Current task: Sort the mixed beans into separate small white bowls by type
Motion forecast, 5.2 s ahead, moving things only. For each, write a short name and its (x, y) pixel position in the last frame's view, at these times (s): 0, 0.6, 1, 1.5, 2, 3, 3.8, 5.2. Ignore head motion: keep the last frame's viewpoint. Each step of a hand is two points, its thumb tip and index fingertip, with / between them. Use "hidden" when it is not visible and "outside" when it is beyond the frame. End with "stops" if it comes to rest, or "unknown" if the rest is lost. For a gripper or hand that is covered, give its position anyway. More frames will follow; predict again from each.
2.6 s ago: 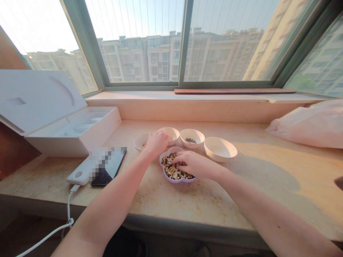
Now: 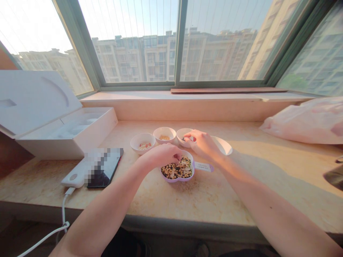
black bean: hidden hidden (182, 142) (189, 138) (189, 137) hidden hidden hidden
pale bean: hidden hidden hidden hidden hidden (170, 140) (146, 144) hidden
right hand: (186, 139)/(184, 140) (176, 143)/(177, 151) (180, 145)/(186, 152) (192, 138)/(195, 145) (192, 138)/(191, 144) (183, 140)/(181, 142) (169, 167)/(164, 167) (176, 141)/(176, 143)

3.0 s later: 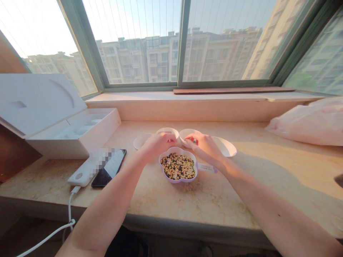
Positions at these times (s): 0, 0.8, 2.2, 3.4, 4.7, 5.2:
pale bean: (173, 141) (149, 145) hidden hidden hidden hidden
left hand: (173, 143)/(173, 147) (147, 146)/(146, 147) (177, 140)/(176, 146) (151, 145)/(151, 145) (171, 138)/(173, 140) (179, 143)/(181, 146)
right hand: (186, 141)/(184, 143) (172, 168)/(167, 168) (179, 142)/(179, 144) (186, 167)/(181, 170) (178, 149)/(177, 153) (179, 142)/(182, 152)

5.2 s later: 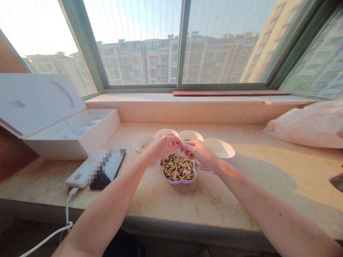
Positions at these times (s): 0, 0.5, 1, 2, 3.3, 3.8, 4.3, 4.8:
yellow soybean: (179, 145) (165, 139) (166, 140) hidden hidden hidden hidden hidden
pale bean: hidden hidden hidden hidden (183, 163) (158, 136) (149, 146) hidden
left hand: (178, 145)/(181, 147) (164, 140)/(164, 144) (164, 141)/(163, 147) (166, 137)/(167, 140) (180, 161)/(177, 166) (156, 137)/(156, 142) (151, 148)/(147, 147) (151, 147)/(149, 146)
right hand: (179, 143)/(182, 154) (185, 169)/(177, 169) unknown

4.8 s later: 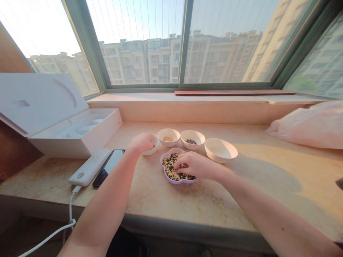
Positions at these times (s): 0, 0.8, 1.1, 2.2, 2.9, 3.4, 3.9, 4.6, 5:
yellow soybean: hidden hidden hidden hidden hidden (181, 142) (174, 139) (168, 139) hidden
left hand: (153, 146)/(151, 146) (174, 144)/(173, 149) (181, 148)/(185, 149) (153, 146)/(153, 148) (170, 140)/(172, 140) (181, 144)/(185, 146) (173, 140)/(172, 143) (166, 138)/(165, 142) (171, 142)/(171, 147)
right hand: (179, 171)/(175, 175) (179, 151)/(179, 151) (179, 146)/(183, 145) (178, 167)/(174, 170) (178, 155)/(178, 158) (182, 142)/(183, 149) (179, 152)/(179, 156) (178, 169)/(174, 172) (176, 164)/(176, 168)

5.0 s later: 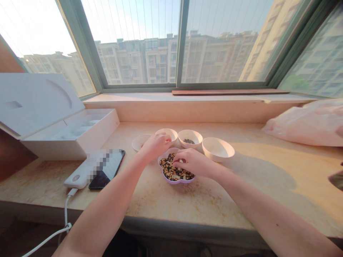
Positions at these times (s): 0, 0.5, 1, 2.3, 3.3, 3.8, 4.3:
left hand: (169, 142)/(168, 147) (176, 151)/(178, 151) (179, 145)/(182, 149) (167, 140)/(171, 142) (173, 160)/(178, 165) unknown
right hand: (174, 164)/(173, 168) (179, 151)/(177, 153) (178, 145)/(179, 140) (175, 172)/(175, 176) (191, 140)/(187, 142) stops

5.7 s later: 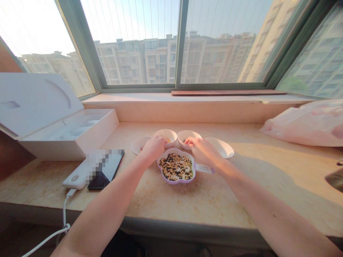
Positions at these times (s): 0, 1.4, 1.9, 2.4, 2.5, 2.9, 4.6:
yellow soybean: hidden hidden hidden hidden (176, 148) (164, 138) hidden
left hand: (162, 147)/(166, 148) (172, 160)/(172, 164) (174, 162)/(177, 167) unknown
right hand: (189, 144)/(185, 146) (184, 157)/(176, 159) (185, 151)/(180, 154) (187, 149)/(181, 150) (187, 149)/(181, 150) (184, 161)/(177, 162) (194, 141)/(191, 142)

